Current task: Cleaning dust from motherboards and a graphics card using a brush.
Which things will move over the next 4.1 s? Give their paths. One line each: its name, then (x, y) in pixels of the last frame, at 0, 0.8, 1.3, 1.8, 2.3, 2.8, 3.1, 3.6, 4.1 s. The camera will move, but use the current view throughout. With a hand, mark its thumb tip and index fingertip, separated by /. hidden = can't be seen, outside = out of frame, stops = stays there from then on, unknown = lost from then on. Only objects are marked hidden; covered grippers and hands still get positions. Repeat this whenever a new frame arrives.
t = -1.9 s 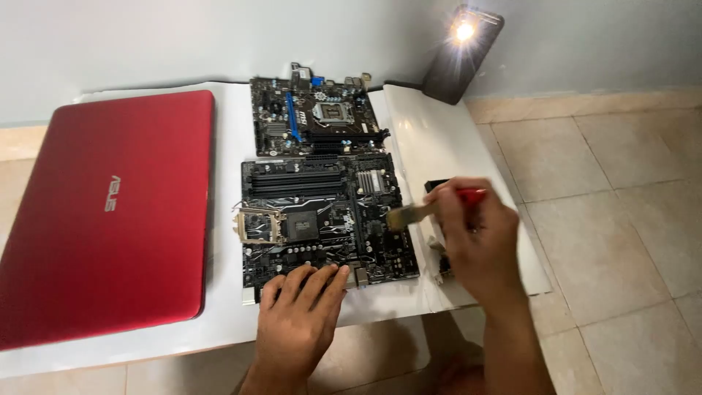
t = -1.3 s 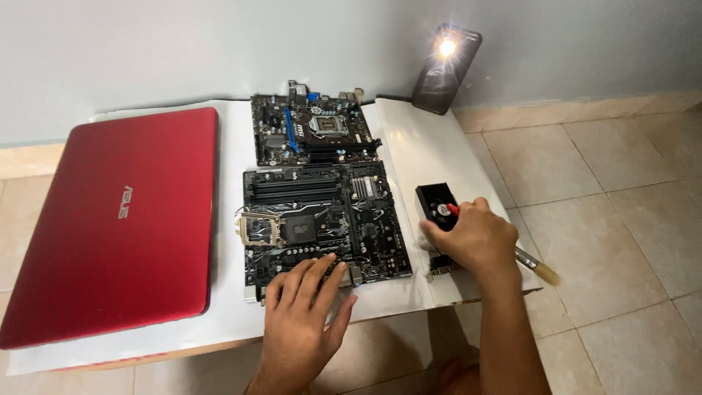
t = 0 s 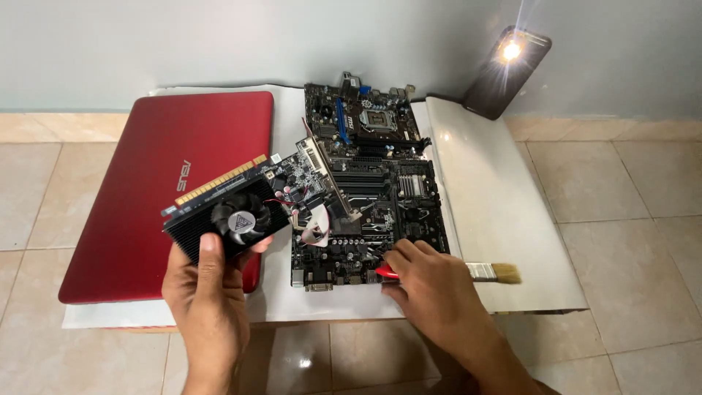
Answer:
paintbrush with red-tipped wooden handle: (458, 271) (471, 281) (546, 256) (548, 258) (557, 246) (456, 235) (443, 246) (438, 244) (432, 231)
small black graphics card with fan: (261, 202) (255, 200) (286, 202) (302, 209) (309, 212) (367, 221) stops
large black motherboard with white markings: (370, 222) (386, 220) (498, 207) (492, 215) (498, 213) stops
left hand: (206, 241)/(218, 218) (203, 231)/(219, 212) (233, 234)/(249, 217) (253, 236)/(269, 220) (261, 238)/(277, 222) (321, 230)/(335, 214) (317, 230)/(334, 211) stops
right hand: (390, 288)/(392, 267) (403, 280)/(403, 262) (514, 267)/(519, 239) (520, 275)/(520, 250) (507, 269)/(531, 231) (472, 253)/(457, 234) (460, 242)/(449, 239) (470, 220)/(445, 235) (482, 210)/(444, 222)

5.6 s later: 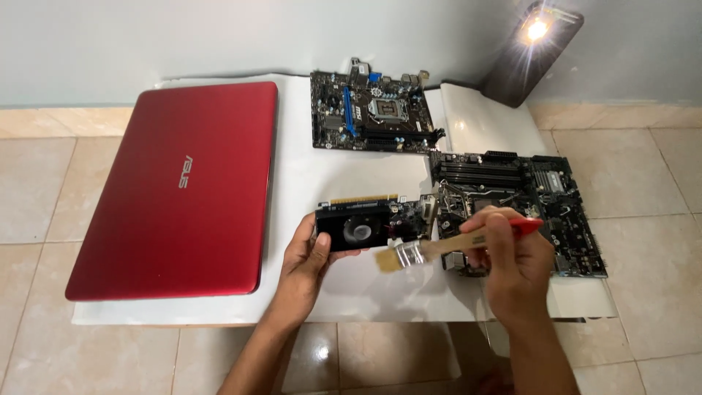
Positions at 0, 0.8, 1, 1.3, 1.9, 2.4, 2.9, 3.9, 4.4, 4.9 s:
paintbrush with red-tipped wooden handle: (455, 244) (466, 231) (469, 231) (471, 247) (492, 232) (541, 223) (530, 232) (465, 277) (467, 273) (473, 274)
small black graphics card with fan: (372, 225) (372, 220) (367, 220) (369, 217) (362, 217) (354, 222) (350, 220) (366, 226) (366, 231) (372, 233)
left hand: (322, 233)/(337, 208) (327, 241)/(339, 213) (322, 239)/(336, 213) (321, 238)/(336, 213) (309, 233)/(329, 208) (295, 229)/(322, 210) (296, 226)/(321, 210) (317, 228)/(314, 207) (336, 241)/(322, 214) (348, 260)/(319, 216)
right hand: (497, 217)/(463, 233) (490, 248)/(483, 230) (484, 248)/(481, 229) (482, 247)/(478, 245) (519, 242)/(503, 228) (611, 222)/(567, 218) (575, 224)/(546, 229) (416, 276)/(406, 234) (413, 274)/(405, 242) (422, 272)/(410, 238)

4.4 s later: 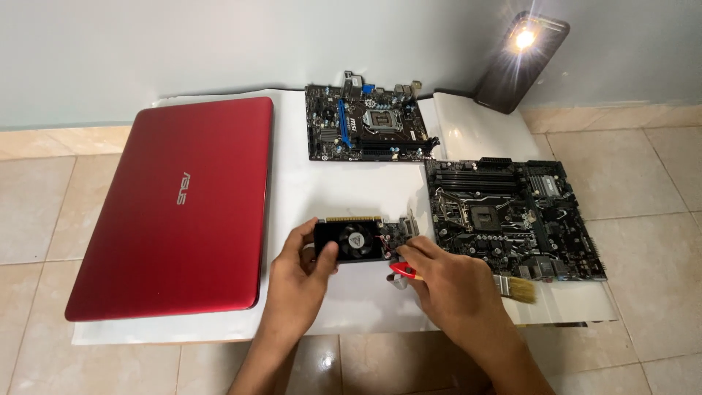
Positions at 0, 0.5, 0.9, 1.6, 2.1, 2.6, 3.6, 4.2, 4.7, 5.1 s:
paintbrush with red-tipped wooden handle: (466, 280) (472, 281) (505, 273) (421, 254) (436, 245) (444, 230) (431, 226) (441, 234) stops
small black graphics card with fan: (364, 239) (370, 241) (371, 237) (373, 236) (374, 229) (373, 231) (363, 236) (372, 234) stops
left hand: (334, 250)/(321, 222) (347, 268)/(317, 225) (352, 262)/(321, 220) (340, 266)/(321, 230) (336, 270)/(325, 245) (336, 272)/(326, 246) (331, 276)/(321, 247) (340, 279)/(328, 248) stops
right hand: (413, 281)/(403, 249) (421, 280)/(408, 245) (501, 278)/(482, 252) (426, 281)/(421, 254) (452, 231)/(440, 233) (472, 209)/(456, 218) (462, 203)/(451, 213) (465, 211)/(451, 221) stops

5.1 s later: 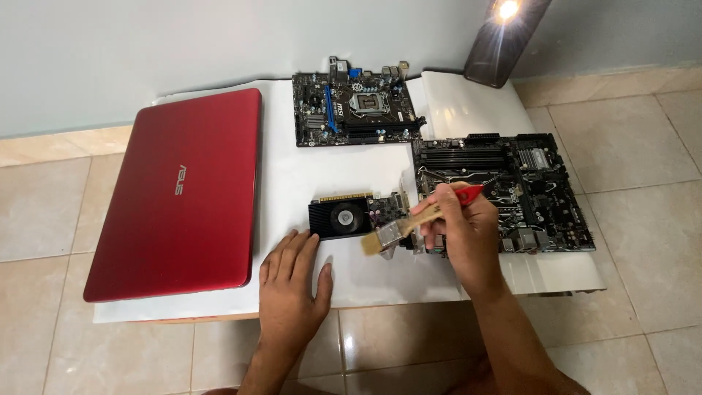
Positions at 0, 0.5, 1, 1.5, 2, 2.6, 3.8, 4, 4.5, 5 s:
paintbrush with red-tipped wooden handle: (422, 218) (425, 211) (422, 210) (421, 211) (412, 213) (440, 201) (424, 207) (423, 207) (422, 208) (423, 220)
small black graphics card with fan: (356, 216) (358, 216) (359, 216) (358, 218) (323, 217) (366, 219) stops
left hand: (326, 267)/(314, 237) (329, 266)/(317, 236) (330, 265)/(320, 236) (342, 242)/(322, 196) (306, 254)/(268, 207) (347, 245)/(324, 200) (336, 248)/(326, 230) (342, 268)/(326, 241) (346, 282)/(332, 251) (339, 262)/(325, 235)
right hand: (440, 193)/(430, 203) (449, 190)/(436, 198) (445, 191)/(434, 197) (445, 186)/(431, 199) (452, 200)/(433, 199) (465, 185)/(459, 186) (449, 180)/(439, 195) (450, 178)/(437, 193) (447, 181)/(435, 191) (446, 188)/(438, 195)

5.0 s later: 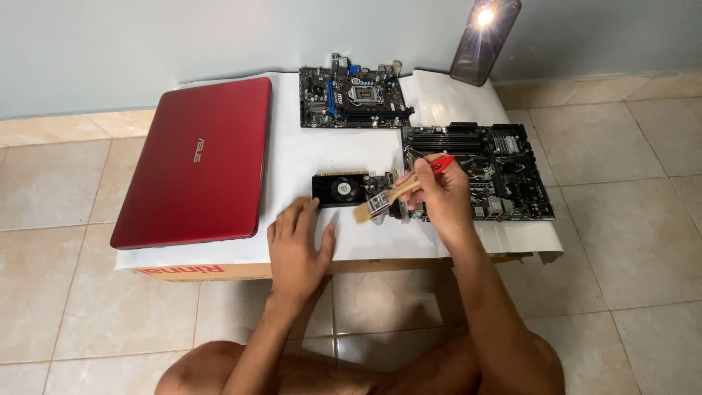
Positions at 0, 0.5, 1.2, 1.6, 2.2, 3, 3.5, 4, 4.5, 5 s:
paintbrush with red-tipped wooden handle: (404, 189) (407, 175) (411, 177) (412, 188) (410, 181) (407, 181) (410, 183) (372, 186) (362, 185) (373, 180)
left hand: (332, 225)/(320, 201) (330, 210)/(321, 194) (336, 210)/(321, 180) (336, 210)/(321, 181) (336, 210)/(321, 181) (337, 211)/(322, 182) (337, 211)/(322, 182) (338, 215)/(315, 174) stops
right hand: (422, 161)/(417, 168) (434, 160)/(427, 162) (438, 156)/(430, 164) (432, 161)/(427, 170) (436, 159)/(429, 167) (427, 161)/(421, 169) (430, 159)/(425, 168) (392, 171)/(387, 176) (378, 176)/(376, 177) (393, 166)/(390, 168)

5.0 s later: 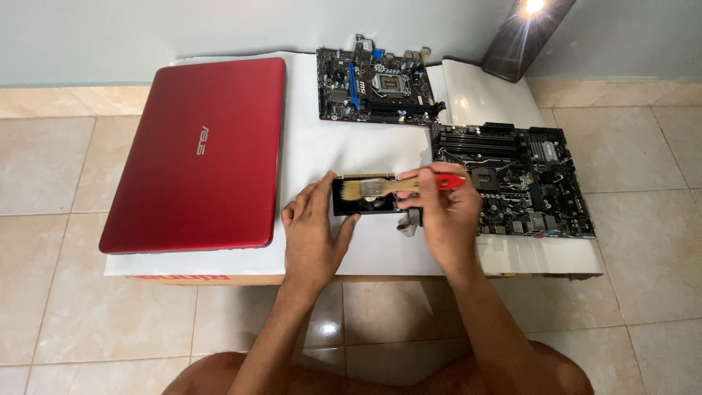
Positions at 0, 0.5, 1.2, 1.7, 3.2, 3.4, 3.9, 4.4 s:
paintbrush with red-tipped wooden handle: (399, 185) (401, 194) (431, 224) (416, 232) (479, 205) (485, 201) (452, 188) (473, 178)
left hand: (356, 218)/(331, 173) (356, 218)/(333, 175) (356, 217)/(351, 187) (364, 219)/(367, 188) (327, 207)/(346, 201) (340, 215)/(353, 191) (337, 198)/(344, 177) (335, 201)/(338, 175)
right hand: (424, 171)/(420, 172) (424, 175)/(418, 182) (435, 236)/(430, 224) (425, 255)/(414, 247) (441, 195)/(434, 185) (454, 188)/(451, 184) (495, 172)/(471, 179) (509, 155)/(497, 166)

